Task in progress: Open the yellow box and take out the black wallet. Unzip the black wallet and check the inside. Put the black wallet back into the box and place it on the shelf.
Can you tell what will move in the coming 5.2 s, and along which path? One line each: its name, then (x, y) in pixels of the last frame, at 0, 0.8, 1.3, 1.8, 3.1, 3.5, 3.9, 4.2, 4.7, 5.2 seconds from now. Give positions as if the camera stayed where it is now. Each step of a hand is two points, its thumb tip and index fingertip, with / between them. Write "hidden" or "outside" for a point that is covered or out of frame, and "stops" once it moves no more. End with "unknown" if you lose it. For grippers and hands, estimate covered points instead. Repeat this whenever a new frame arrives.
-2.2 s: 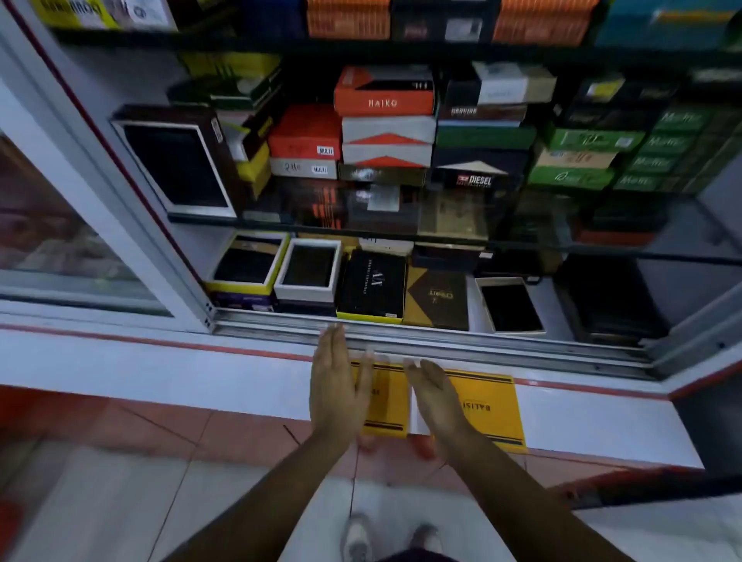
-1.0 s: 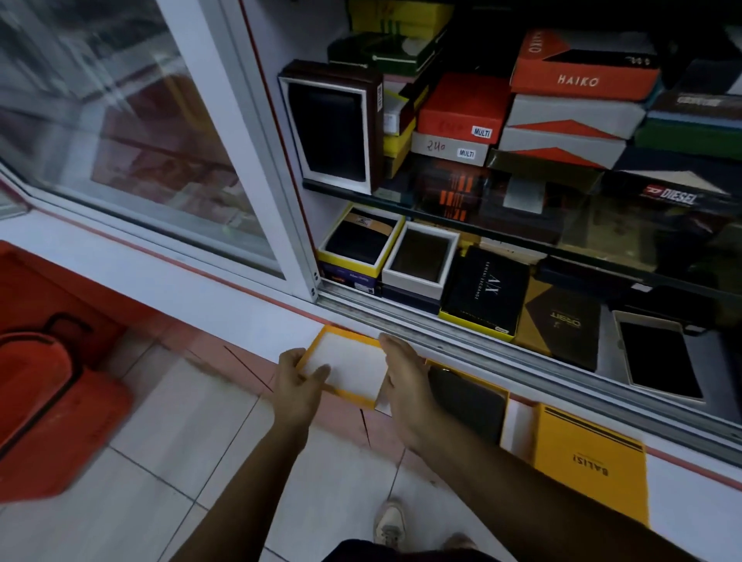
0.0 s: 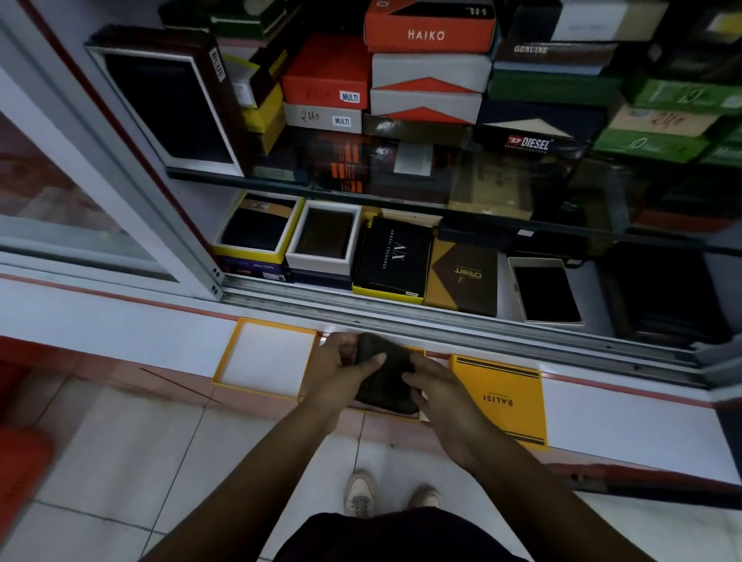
yellow box base with white lining: (392, 385) (392, 385) (392, 385) (392, 385) (392, 380) (322, 361) (266, 358) (294, 363) (422, 145) (452, 92)
black zip wallet: (385, 373) (385, 343) (389, 319) (398, 300) (388, 383) (318, 360) (263, 357) (292, 363) (420, 147) (450, 97)
left hand: (383, 356)/(367, 339) (357, 333)/(364, 330) (328, 323)/(353, 343) (334, 308)/(374, 334) (372, 375)/(354, 360) (295, 348)/(279, 337) (250, 346)/(240, 339) (274, 355)/(254, 341) (396, 145)/(363, 92) (437, 96)/(405, 57)
right hand: (401, 377)/(395, 354) (368, 337)/(364, 328) (455, 301)/(450, 303) (412, 340)/(414, 342) (402, 389)/(412, 362) (348, 363)/(359, 334) (293, 366)/(308, 339) (328, 357)/(336, 338) (487, 141)/(507, 94) (464, 110)/(524, 55)

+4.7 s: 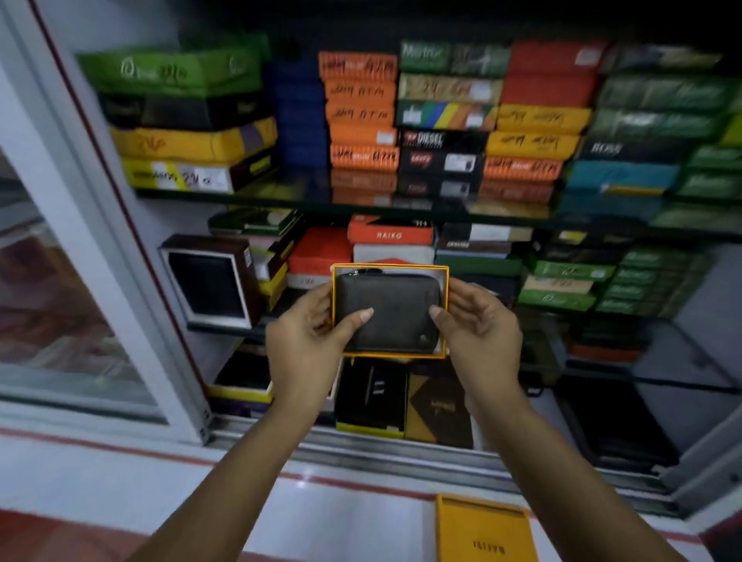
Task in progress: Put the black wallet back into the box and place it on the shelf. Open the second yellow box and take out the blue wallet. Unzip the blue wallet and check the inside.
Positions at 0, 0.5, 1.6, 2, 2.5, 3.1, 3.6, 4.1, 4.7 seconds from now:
yellow box base with white lining: (390, 311) (409, 270) (410, 280) stops
black zip wallet: (388, 312) (408, 273) (408, 282) stops
yellow Balisi box lid: (485, 534) (485, 534) (502, 525) (414, 501) (379, 528) (389, 526) stops
blue zip wallet: hidden hidden hidden (496, 545) (496, 545) (485, 540) (490, 521) (451, 491) (431, 478)
left hand: (372, 310)/(349, 277) (400, 272)/(377, 247) (464, 484)/(451, 495) (356, 480)/(353, 484) (364, 510)/(340, 493) (467, 545)/(468, 538) (440, 479)/(447, 522) (421, 473)/(415, 484) (389, 463)/(387, 474)
right hand: (434, 306)/(443, 277) (419, 280)/(455, 247) (522, 513)/(526, 503) (454, 494)/(447, 509) (439, 512)/(435, 514) (514, 544)/(517, 533) (517, 533)/(511, 500) (462, 503)/(457, 473) (486, 455)/(492, 469)

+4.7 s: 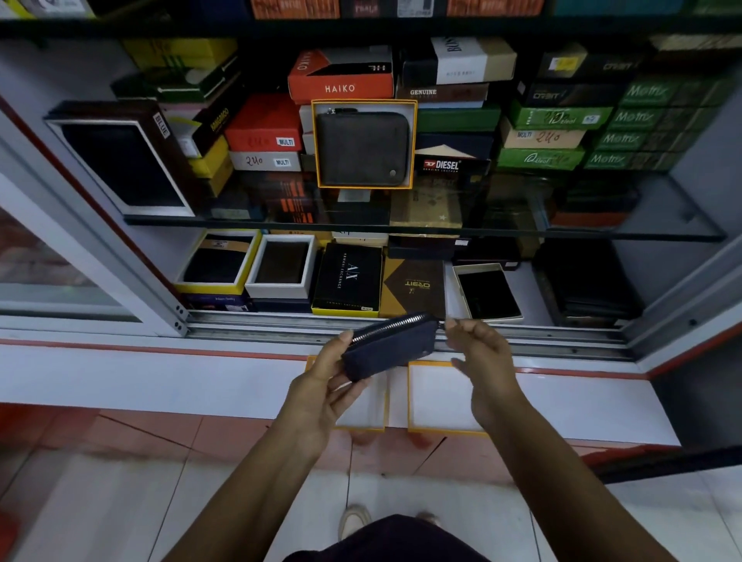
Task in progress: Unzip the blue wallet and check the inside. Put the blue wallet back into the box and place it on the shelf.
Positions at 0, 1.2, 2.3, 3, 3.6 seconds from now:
yellow box base with white lining: (448, 396) (448, 396) (441, 388) (340, 392) (444, 206)
blue zip wallet: (390, 345) (416, 338) (441, 390) (342, 392) (442, 211)
left hand: (348, 336)/(353, 348) (385, 335)/(389, 344) (433, 407)/(412, 370) (328, 394)/(308, 366) (415, 212)/(392, 171)
right hand: (449, 323)/(453, 334) (397, 347)/(389, 351) (461, 386)/(469, 374) (371, 393)/(385, 375) (489, 218)/(497, 190)

